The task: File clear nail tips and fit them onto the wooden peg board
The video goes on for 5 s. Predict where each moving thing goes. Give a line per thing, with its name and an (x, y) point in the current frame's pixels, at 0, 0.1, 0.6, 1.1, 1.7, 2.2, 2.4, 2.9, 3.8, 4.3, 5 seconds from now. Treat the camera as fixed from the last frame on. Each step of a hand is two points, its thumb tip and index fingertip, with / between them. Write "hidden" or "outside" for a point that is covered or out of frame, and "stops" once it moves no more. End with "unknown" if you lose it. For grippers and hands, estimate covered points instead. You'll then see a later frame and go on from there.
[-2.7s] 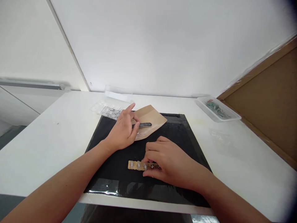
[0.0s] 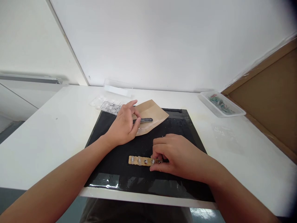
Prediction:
black curved nail file: (141, 120) (141, 120) (141, 121) (141, 121) (141, 121) (139, 122) (135, 122) stops
left hand: (140, 120)/(140, 101) (140, 120)/(140, 101) (140, 120)/(140, 102) (140, 120)/(140, 102) (140, 120)/(141, 105) (138, 113)/(139, 117) (130, 107)/(134, 96) (114, 105)/(114, 105) (113, 114)/(119, 114) (113, 114)/(118, 113) (114, 118)/(120, 113)
right hand: (153, 168)/(159, 162) (152, 168)/(159, 163) (154, 171)/(158, 162) (153, 171)/(158, 161) (151, 167)/(156, 156) (172, 117)/(159, 115) (167, 117)/(158, 112) (167, 117)/(166, 104) (161, 123)/(159, 110) (160, 124)/(156, 113) (160, 125)/(154, 117)

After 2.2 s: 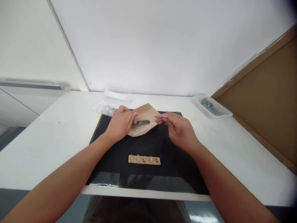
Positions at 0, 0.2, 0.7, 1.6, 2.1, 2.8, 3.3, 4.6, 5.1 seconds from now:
left hand: (136, 115)/(138, 119) (129, 110)/(132, 100) (114, 109)/(114, 109) (114, 117)/(119, 117) (113, 117)/(118, 116) (115, 120)/(120, 116) (118, 120)/(119, 119) (116, 120)/(116, 120) (117, 120)/(115, 119)
right hand: (166, 118)/(155, 117) (162, 118)/(154, 114) (162, 118)/(161, 107) (157, 123)/(155, 113) (156, 125)/(153, 115) (156, 125)/(151, 119) (156, 126)/(151, 119) (155, 127)/(150, 120) (154, 128)/(149, 122)

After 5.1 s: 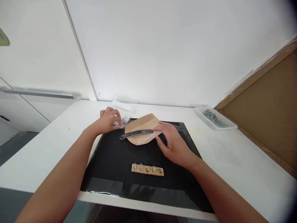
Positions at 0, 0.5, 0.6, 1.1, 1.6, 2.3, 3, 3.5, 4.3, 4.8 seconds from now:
clear nail tip: hidden (125, 124) (129, 123) (148, 127) (153, 133) (155, 135) stops
left hand: (122, 128)/(120, 127) (126, 125)/(124, 125) (130, 123)/(128, 124) (148, 128)/(147, 125) (153, 135)/(155, 131) (153, 138)/(153, 134) (153, 136)/(155, 134) (154, 137)/(156, 136) (153, 136)/(155, 138) (153, 135)/(152, 136)
right hand: (158, 137)/(152, 131) (158, 137)/(152, 132) (157, 137)/(153, 132) (161, 132)/(153, 129) (155, 136)/(153, 134) (157, 134)/(155, 135) (157, 135)/(157, 134) (158, 136)/(157, 136) (156, 137)/(157, 139) (154, 136)/(154, 138)

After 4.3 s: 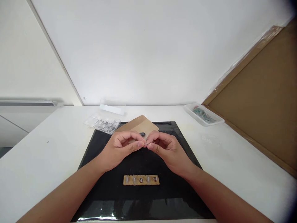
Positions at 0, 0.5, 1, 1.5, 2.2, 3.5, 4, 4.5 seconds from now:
black curved nail file: (142, 134) (142, 134) (142, 134) (142, 134) (142, 134) (142, 134) (142, 134) (129, 138)
clear nail tip: (145, 144) (143, 142) (142, 143) (115, 121) (105, 117) (114, 113) (122, 101) (147, 81)
left hand: (143, 144)/(145, 146) (143, 142)/(143, 142) (141, 142)/(141, 143) (112, 121)/(111, 120) (102, 119)/(103, 116) (113, 114)/(116, 115) (120, 126)/(122, 125) (130, 140)/(126, 138)
right hand: (146, 144)/(147, 146) (144, 143)/(145, 144) (146, 143)/(144, 144) (145, 140)/(145, 141) (117, 126)/(117, 128) (113, 111)/(117, 114) (123, 98)/(127, 100) (150, 78)/(149, 83)

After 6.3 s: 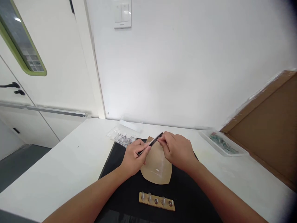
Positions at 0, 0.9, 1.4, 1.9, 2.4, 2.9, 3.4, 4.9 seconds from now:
black curved nail file: (151, 144) (159, 151) (159, 150) (160, 150) (162, 150) (157, 147) (145, 138) (146, 142)
clear nail tip: (158, 140) (162, 149) (159, 151) (160, 152) (160, 152) (168, 144) (164, 147) (161, 156)
left hand: (150, 146)/(153, 154) (157, 155)/(158, 163) (156, 155)/(159, 158) (157, 156)/(160, 159) (157, 156)/(161, 158) (153, 151)/(157, 142) (143, 144)/(145, 140) (161, 159)/(159, 154)
right hand: (161, 139)/(163, 143) (165, 148)/(167, 153) (164, 149)/(165, 154) (165, 148)/(166, 154) (165, 149)/(166, 154) (171, 143)/(171, 147) (164, 146)/(166, 150) (159, 158)/(162, 154)

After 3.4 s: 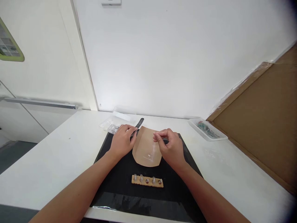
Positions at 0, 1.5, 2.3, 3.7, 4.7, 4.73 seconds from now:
clear nail tip: (155, 134) (152, 141) (162, 181) stops
left hand: (135, 133)/(137, 129) (151, 144)/(149, 140) (144, 138)/(151, 131) (144, 141)/(151, 127) stops
right hand: (155, 133)/(157, 136) (149, 143)/(152, 140) (162, 187)/(164, 179) (160, 184)/(162, 179) stops

